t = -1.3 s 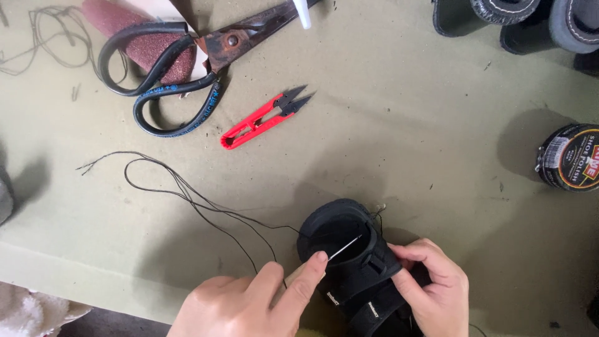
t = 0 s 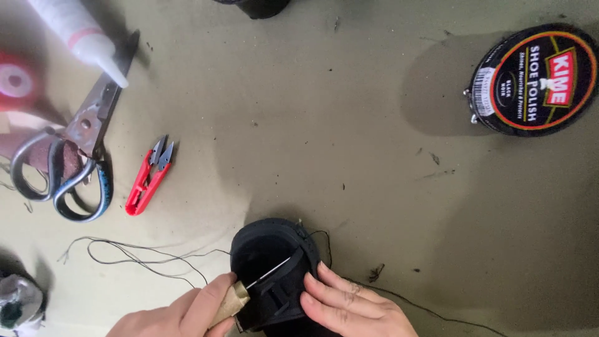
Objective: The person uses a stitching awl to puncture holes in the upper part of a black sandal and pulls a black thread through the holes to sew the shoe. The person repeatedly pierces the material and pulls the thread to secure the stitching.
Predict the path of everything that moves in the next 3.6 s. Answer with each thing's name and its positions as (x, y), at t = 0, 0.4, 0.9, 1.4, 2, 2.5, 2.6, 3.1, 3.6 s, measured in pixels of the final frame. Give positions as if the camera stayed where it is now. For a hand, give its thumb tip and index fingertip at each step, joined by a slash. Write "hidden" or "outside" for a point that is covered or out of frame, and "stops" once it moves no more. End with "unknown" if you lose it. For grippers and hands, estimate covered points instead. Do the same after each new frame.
wooden-handled stitching awl: (236, 295) (238, 293) (240, 289) (242, 289) (243, 289) (242, 287) (242, 287) (246, 284) (251, 281)
black sandal: (277, 279) (277, 273) (276, 272) (277, 270) (278, 268) (279, 266) stops
left hand: (228, 313)/(227, 273) (232, 309)/(227, 273) (233, 303)/(228, 270) (235, 302)/(228, 271) (234, 299)/(231, 271) (235, 304)/(226, 278) (235, 307)/(226, 278) (240, 302)/(228, 275) (244, 297)/(234, 273)

